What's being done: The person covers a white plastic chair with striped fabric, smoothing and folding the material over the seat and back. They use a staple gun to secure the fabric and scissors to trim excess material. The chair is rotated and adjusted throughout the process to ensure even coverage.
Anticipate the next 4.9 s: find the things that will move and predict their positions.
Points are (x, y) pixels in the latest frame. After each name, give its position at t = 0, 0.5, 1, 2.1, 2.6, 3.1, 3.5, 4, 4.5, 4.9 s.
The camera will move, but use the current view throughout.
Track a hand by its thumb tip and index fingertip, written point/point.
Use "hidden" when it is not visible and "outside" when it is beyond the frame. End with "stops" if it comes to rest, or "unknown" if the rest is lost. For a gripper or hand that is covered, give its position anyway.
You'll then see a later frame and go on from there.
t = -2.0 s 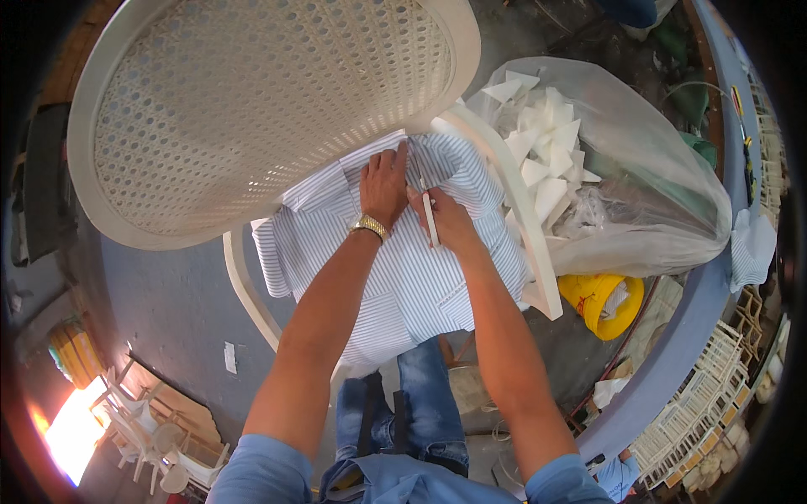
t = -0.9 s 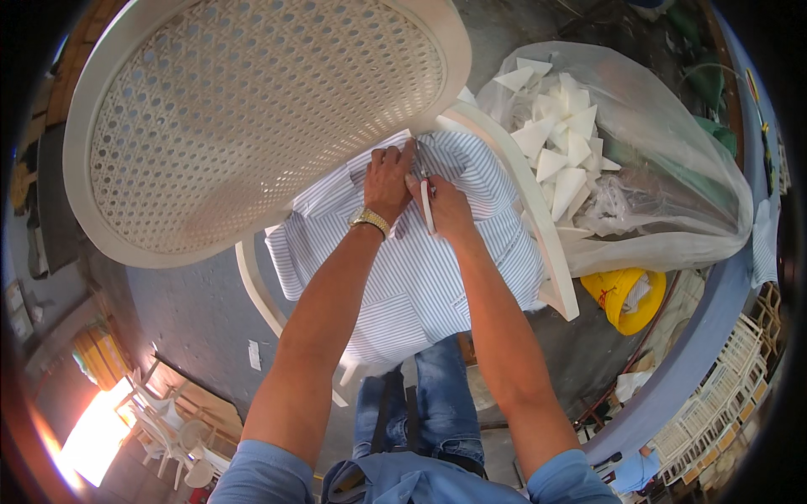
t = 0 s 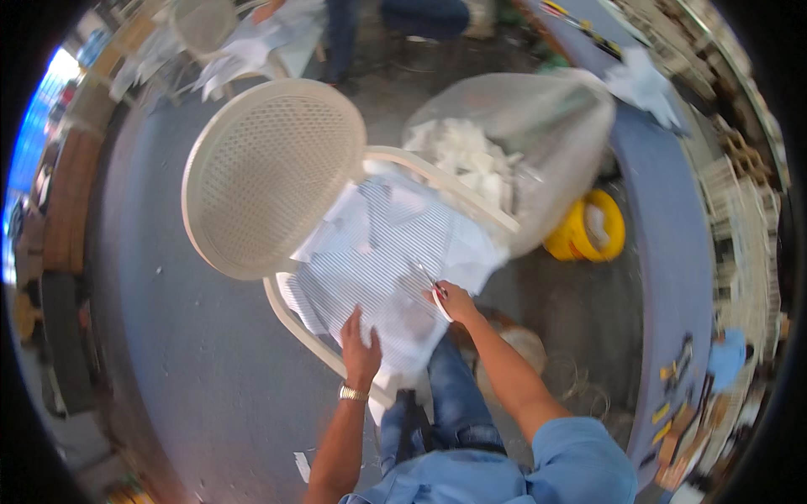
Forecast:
red and white handled scissors: (435, 290) (495, 477) (643, 440) hidden (670, 432) (670, 432) hidden hidden hidden hidden
thin pen-like tool: hidden hidden hidden hidden hidden (537, 323) (404, 205) (387, 187) (390, 190) (377, 188)
left hand: (372, 333)/(356, 308) (339, 447)/(339, 434) (442, 396)/(437, 375) (442, 477)/(432, 471) (416, 467)/(408, 461) (340, 408)/(325, 400) (307, 325)/(279, 332) (303, 332)/(275, 335) stops
right hand: (423, 295)/(433, 293) (484, 466)/(492, 459) (641, 433)/(644, 433) (665, 395)/(667, 396) (627, 411)/(623, 409) (534, 322)/(530, 312) (403, 205)/(402, 199) (385, 187)/(379, 181) (383, 190)/(378, 185) (374, 188)/(369, 185)

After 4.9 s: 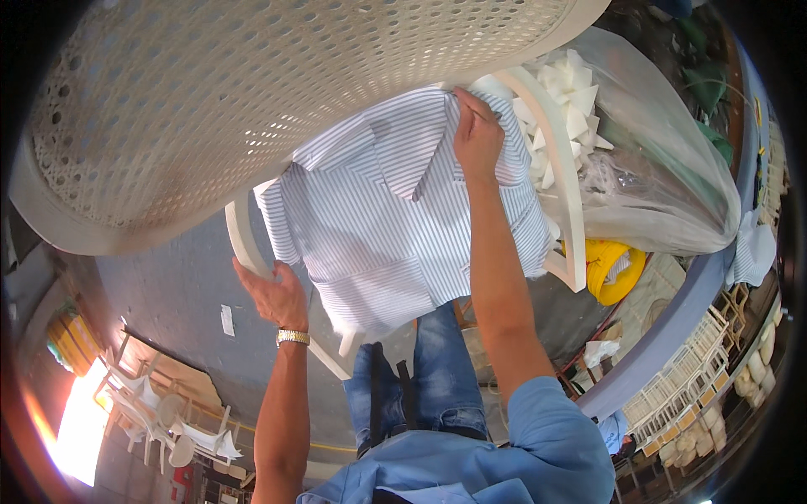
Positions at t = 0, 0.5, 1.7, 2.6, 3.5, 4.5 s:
thin pen-like tool: (469, 106) (476, 102) (311, 179) (310, 165) (304, 166) hidden
left hand: (275, 266)/(232, 259) (278, 264)/(233, 257) (286, 260)/(237, 256) (289, 260)/(239, 255) (290, 260)/(239, 257) (331, 337)/(315, 314)
right hand: (466, 104)/(460, 94) (467, 101)/(461, 93) (319, 188)/(303, 181) (302, 170)/(298, 164) (299, 170)/(295, 166) (413, 414)/(406, 415)

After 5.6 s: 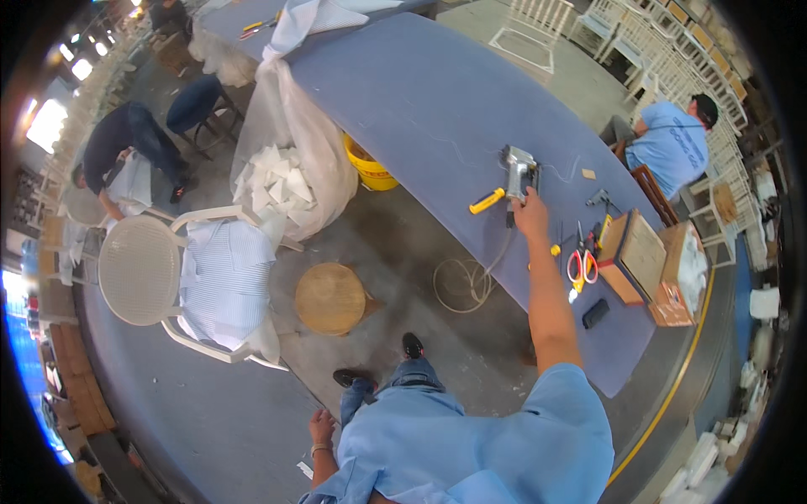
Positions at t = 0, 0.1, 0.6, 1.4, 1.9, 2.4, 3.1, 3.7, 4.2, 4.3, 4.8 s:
white cane-back armchair: (192, 277) (192, 277) (192, 277) (192, 277) (192, 277) (192, 277) (197, 272) (201, 338) (204, 326) (210, 321) (230, 309)
blue and white striped fabric: (227, 280) (227, 280) (227, 280) (227, 280) (227, 280) (227, 280) (233, 277) (228, 316) (231, 307) (242, 296) (261, 286)
pneumatic staple gun: (520, 174) (520, 171) (562, 189) (560, 211) stops
left hand: (326, 409)/(324, 406) (318, 412)/(317, 410) (352, 435)/(349, 435) (337, 426)/(335, 426) (300, 466)/(302, 464) (250, 438)/(254, 437) (184, 401)/(189, 400) (123, 312)/(130, 307) (115, 288)/(128, 288) (113, 275)/(128, 273) (146, 244)/(157, 238)
right hand: (525, 202)/(538, 194) (509, 197)/(524, 188) (547, 197)/(560, 190) (574, 213)/(545, 148) unknown

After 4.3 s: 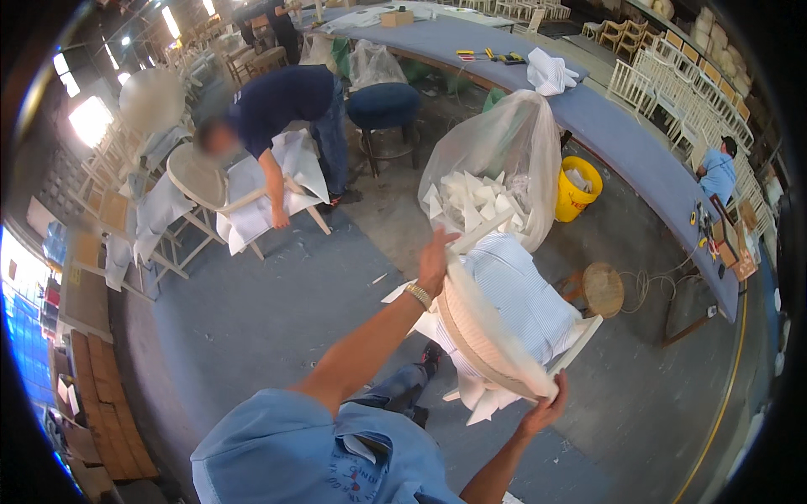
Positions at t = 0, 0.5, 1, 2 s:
white cane-back armchair: (498, 318) (508, 306) (511, 193) (668, 96)
blue and white striped fabric: (520, 292) (518, 287) (456, 274) (652, 134)
left hand: (432, 228)/(452, 234) (450, 210)/(458, 210) (408, 78)/(427, 73) (638, 8)/(635, 2)
right hand: (543, 398)/(562, 377) (591, 354)/(587, 353) (663, 193)/(645, 200) (747, 95)/(744, 98)

